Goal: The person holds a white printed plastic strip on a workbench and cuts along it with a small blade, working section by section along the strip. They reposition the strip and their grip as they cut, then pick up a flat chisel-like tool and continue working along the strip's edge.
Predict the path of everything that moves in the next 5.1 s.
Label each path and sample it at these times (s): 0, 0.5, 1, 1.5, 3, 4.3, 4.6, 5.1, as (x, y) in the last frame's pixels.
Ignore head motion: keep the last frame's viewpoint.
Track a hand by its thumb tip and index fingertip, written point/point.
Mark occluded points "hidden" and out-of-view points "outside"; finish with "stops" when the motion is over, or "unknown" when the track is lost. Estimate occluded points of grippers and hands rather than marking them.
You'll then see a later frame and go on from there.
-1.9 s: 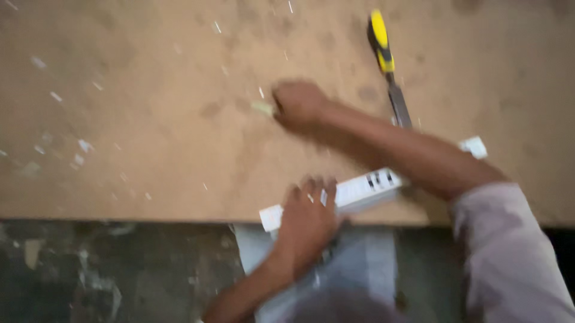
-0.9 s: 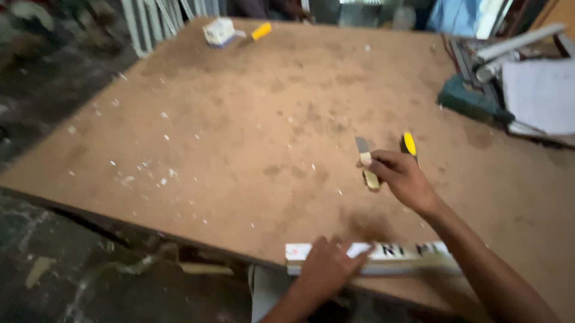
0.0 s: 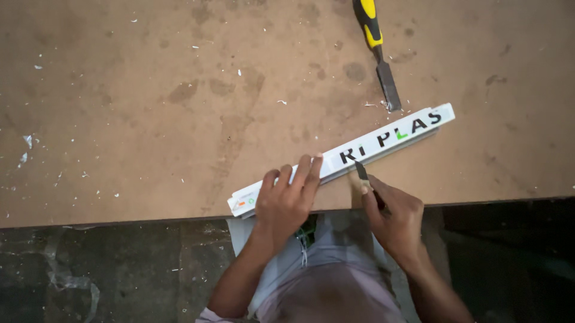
small blade with taped handle: (367, 185) (364, 178) (371, 180) (370, 180) (370, 177) (371, 173) (370, 170) (371, 168)
left hand: (311, 178)/(315, 153) (328, 177)/(318, 150) (339, 154)/(334, 150) (339, 155)/(335, 153) (339, 145)/(332, 142) (330, 141)/(327, 133) (334, 149)/(337, 139) (342, 158)/(340, 140)
right hand: (364, 186)/(366, 172) (363, 175)/(364, 163) (372, 181)/(364, 171) (370, 182)/(363, 171) (370, 180)/(363, 170) (369, 176)/(366, 162) (367, 176)/(366, 156) (367, 175)/(367, 156)

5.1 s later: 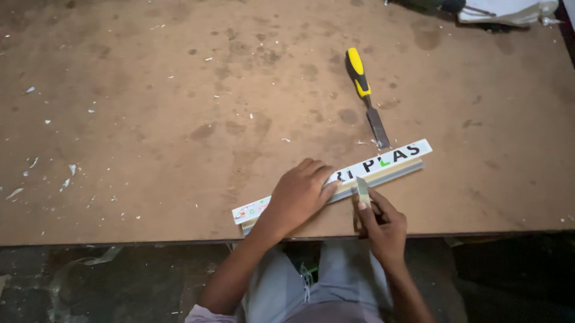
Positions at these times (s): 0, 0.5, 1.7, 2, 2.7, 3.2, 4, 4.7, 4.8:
white printed plastic strip: (336, 184) (337, 184) (333, 190) (321, 195) stops
small blade with taped handle: (365, 198) (363, 197) (375, 204) (376, 207) (377, 208) (376, 206) (375, 206) (375, 201) (374, 201)
left hand: (336, 187)/(334, 171) (334, 184)/(336, 171) (331, 191)/(332, 177) (319, 190)/(324, 181) (325, 195)/(323, 184) (323, 192)/(324, 184) (323, 189)/(323, 182) (312, 175)/(318, 170) (312, 175)/(318, 169)
right hand: (362, 205)/(361, 189) (361, 203)/(361, 187) (374, 209)/(377, 191) (375, 212)/(376, 195) (374, 213)/(376, 194) (374, 211)/(376, 193) (373, 210)/(376, 193) stops

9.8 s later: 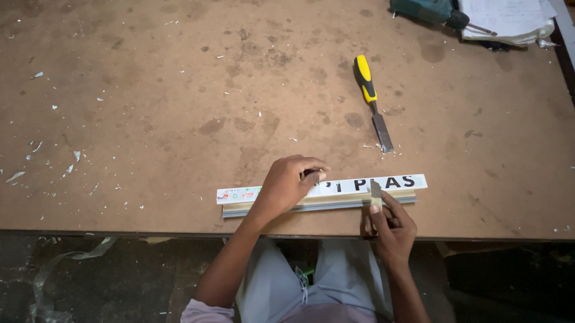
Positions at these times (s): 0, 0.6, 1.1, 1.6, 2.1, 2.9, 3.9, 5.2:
small blade with taped handle: (376, 202) (377, 202) (378, 202) (378, 202) (378, 203) (342, 211) (355, 204) (368, 220)
left hand: (324, 177)/(325, 168) (325, 177)/(323, 173) (323, 182)/(322, 179) (330, 192)/(323, 185) (333, 209)/(332, 187) (325, 198)/(329, 182) (330, 196)/(330, 168) (327, 183)/(324, 179)
right hand: (374, 208)/(377, 192) (375, 208)/(378, 192) (377, 207)/(379, 193) (377, 207)/(381, 192) (376, 207)/(383, 188) (347, 219)/(345, 208) (359, 212)/(359, 203) (370, 222)/(375, 214)

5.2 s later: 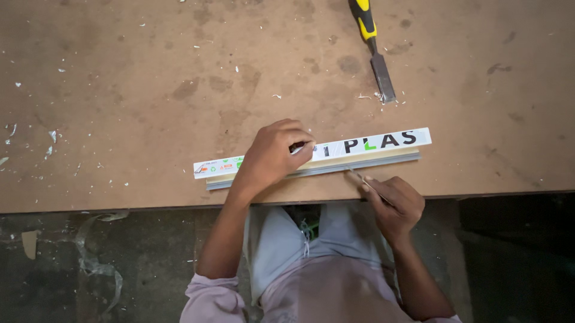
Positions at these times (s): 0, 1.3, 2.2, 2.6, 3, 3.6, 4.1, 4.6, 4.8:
white printed plastic strip: (314, 156) (314, 157) (314, 158) (314, 158) (314, 158) (311, 158) (314, 160) (316, 163) (331, 159)
small blade with taped handle: (364, 182) (360, 181) (358, 180) (358, 180) (361, 179) (369, 178) (394, 190) (407, 162) (360, 184)
left hand: (313, 147)/(311, 142) (309, 150)/(309, 144) (311, 150)/(311, 144) (312, 148)/(311, 143) (312, 151)/(312, 145) (299, 133)/(295, 128) (291, 145)/(294, 123) (303, 172)/(298, 152) (314, 176)/(306, 157)
right hand: (366, 184)/(371, 176) (363, 181)/(368, 173) (361, 181)/(366, 173) (362, 181)/(366, 173) (363, 179)/(368, 173) (373, 179)/(374, 174) (398, 193)/(398, 187) (399, 166)/(416, 151) (361, 185)/(368, 177)

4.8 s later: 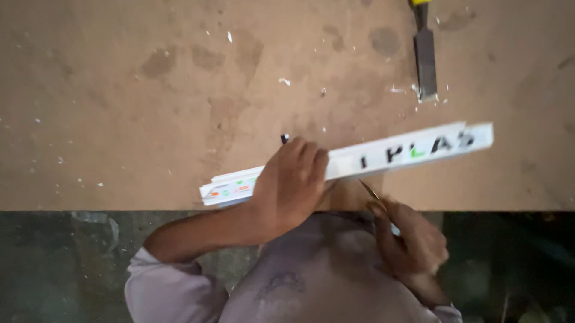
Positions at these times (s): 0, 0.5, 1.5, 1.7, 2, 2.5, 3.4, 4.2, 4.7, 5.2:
white printed plastic strip: (346, 164) (353, 167) (366, 159) stops
small blade with taped handle: (379, 204) (367, 196) (356, 188) (356, 187) (356, 187) (357, 187) (358, 192) (361, 201) stops
left hand: (325, 187)/(318, 165) (316, 193)/(339, 160) (319, 189)/(342, 165) stops
right hand: (379, 204)/(390, 198) (369, 198)/(371, 192) (361, 193)/(363, 189) (358, 193)/(361, 187) (359, 192)/(362, 187) (359, 193)/(361, 185) (364, 207)/(362, 191) (366, 215)/(366, 199) (371, 216)/(366, 198) (373, 213)/(367, 203)

